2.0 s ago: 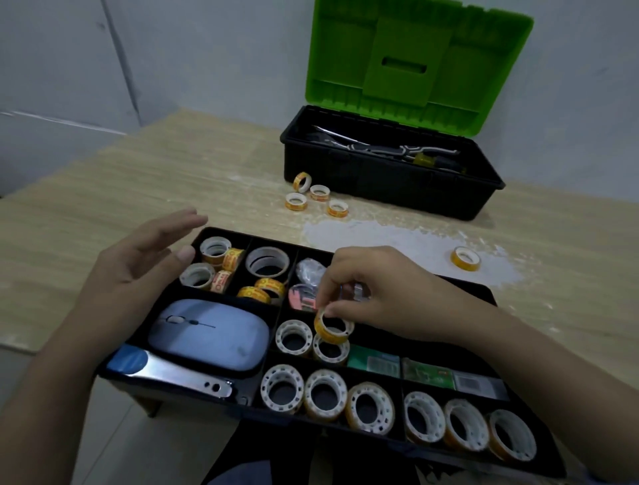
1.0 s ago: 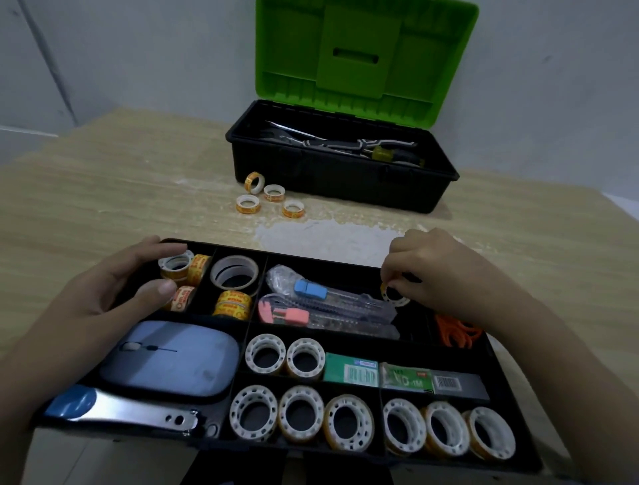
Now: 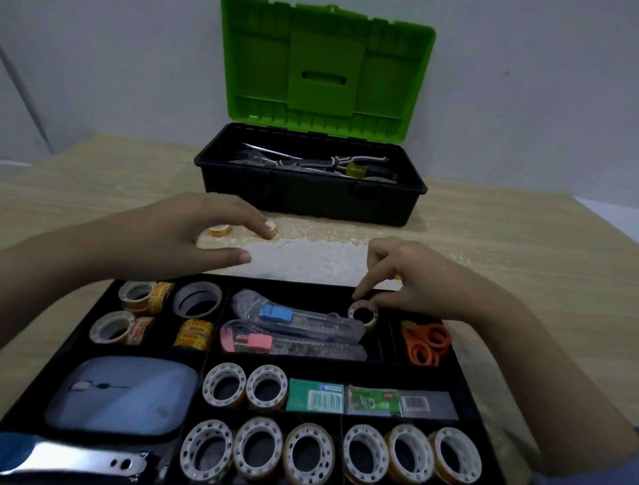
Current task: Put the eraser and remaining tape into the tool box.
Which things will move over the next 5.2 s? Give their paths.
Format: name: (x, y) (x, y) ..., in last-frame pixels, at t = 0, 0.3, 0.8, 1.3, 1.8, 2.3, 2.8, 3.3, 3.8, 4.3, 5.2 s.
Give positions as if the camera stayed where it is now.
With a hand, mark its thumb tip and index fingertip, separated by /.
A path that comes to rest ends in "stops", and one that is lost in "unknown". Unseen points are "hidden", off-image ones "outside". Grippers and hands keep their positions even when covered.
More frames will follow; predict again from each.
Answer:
small yellow tape roll: (219, 230) (219, 230) (219, 230) (217, 231) (218, 242) (254, 251) (293, 267) (306, 277) (371, 275) (381, 344) (384, 346)
small yellow tape roll: (271, 230) (271, 230) (271, 230) (271, 230) (262, 231) (337, 275) (348, 293) (358, 308) (366, 311) stops
left hand: (253, 255)/(281, 235) (324, 241)/(337, 231) (275, 211)/(285, 213) (222, 240)/(231, 225) (229, 258)/(242, 236) (263, 269)/(284, 244) (301, 289)/(320, 262) (317, 296)/(337, 266) (384, 308)/(389, 244) (348, 340)/(372, 307) (234, 207)/(234, 199)
right hand: (360, 304)/(346, 294) (355, 322)/(347, 304) (364, 292)/(357, 284) (321, 241)/(313, 242) (263, 235)/(262, 228) (344, 277)/(341, 275) (376, 324)/(380, 322) (357, 316)/(354, 313) (382, 268)/(384, 260) (362, 324)/(374, 321) (360, 296)/(354, 294)

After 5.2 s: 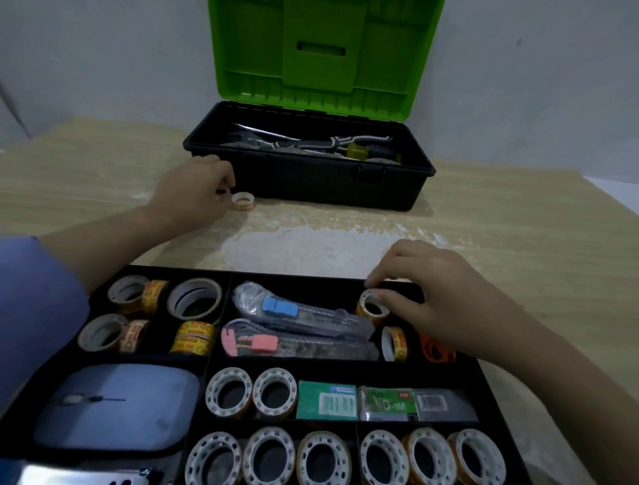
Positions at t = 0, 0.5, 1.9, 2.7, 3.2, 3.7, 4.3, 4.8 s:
small yellow tape roll: (214, 190) (213, 190) (344, 263) (357, 275) (350, 292) (305, 294) stops
small orange and white tape roll: (243, 201) (241, 200) (387, 337) (382, 340) stops
small yellow tape roll: (403, 257) (403, 257) (403, 257) (403, 257) (403, 257) (403, 257) (361, 242) (337, 300)
left hand: (228, 194)/(228, 186) (220, 189)/(204, 177) (356, 266)/(353, 239) (361, 281)/(356, 249) (326, 293)/(334, 257) (333, 302)/(346, 284) (314, 263)/(330, 255) (265, 274)/(283, 256)
right hand: (369, 291)/(361, 288) (257, 212)/(245, 197) (379, 343)/(363, 310) (384, 282)/(372, 265) (343, 283)/(347, 277) (383, 230)/(378, 226) (333, 253)/(337, 232) (313, 287)/(274, 273)

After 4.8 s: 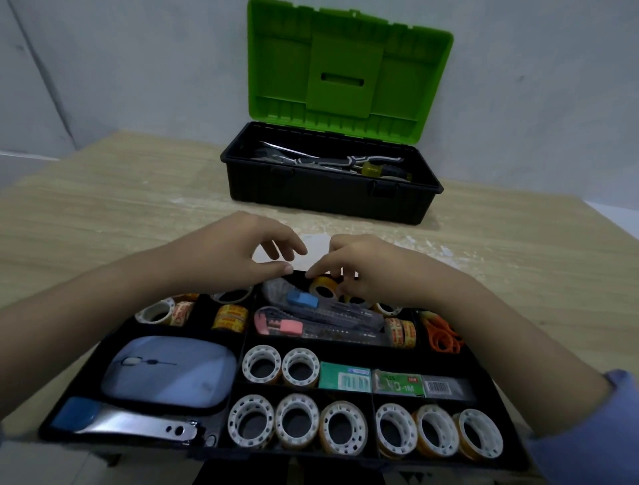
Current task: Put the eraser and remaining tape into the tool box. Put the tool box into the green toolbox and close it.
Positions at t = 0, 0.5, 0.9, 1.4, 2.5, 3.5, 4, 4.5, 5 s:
small yellow tape roll: (354, 297) (363, 115) stops
black compartment tray: (295, 353) (295, 353) (295, 353) (298, 357) (325, 195) (337, 140) (334, 147) stops
left hand: (295, 268)/(311, 253) (310, 284)/(327, 272) (289, 293)/(304, 275) (140, 309)/(136, 296) (176, 159)/(166, 178) (247, 115)/(246, 125) (245, 121)/(241, 130) (242, 128)/(241, 135) (245, 128)/(248, 116)
right hand: (335, 283)/(300, 270) (345, 272)/(330, 267) (428, 288)/(423, 269) (460, 336)/(468, 365) (475, 182)/(480, 209) (431, 142)/(434, 157) (428, 152)/(432, 161) (428, 156)/(424, 166) (420, 147)/(417, 139)

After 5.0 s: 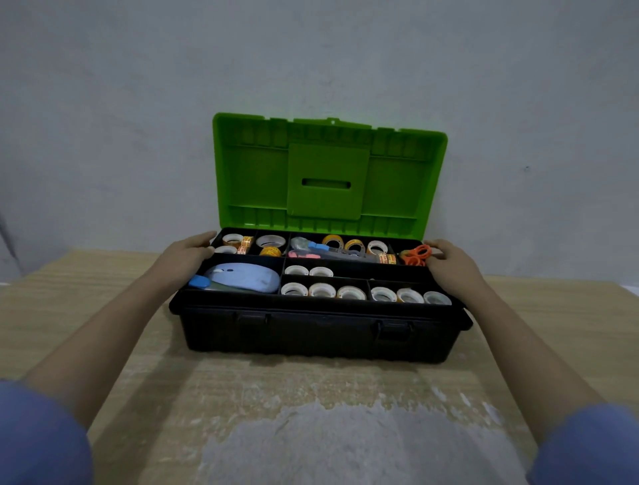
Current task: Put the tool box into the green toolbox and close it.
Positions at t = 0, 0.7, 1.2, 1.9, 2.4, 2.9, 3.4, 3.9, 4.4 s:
black toolbox with green lid: (323, 256) (323, 256) (323, 256) (322, 255) (323, 285) (323, 292) (322, 293) (316, 274) (316, 274)
left hand: (211, 250)/(217, 233) (209, 250)/(217, 234) (209, 252)/(217, 236) (198, 232)/(213, 244) (159, 202)/(217, 247) (208, 233)/(222, 254) (228, 329)/(226, 261) (229, 301)/(229, 242) (226, 303)/(213, 245)
right hand: (427, 256)/(421, 243) (425, 245)/(423, 243) (417, 165)/(430, 151) (425, 136)/(431, 137) (436, 283)/(442, 224) (427, 321)/(433, 261) (406, 340)/(426, 275) (394, 306)/(412, 259) (406, 293)/(415, 259)

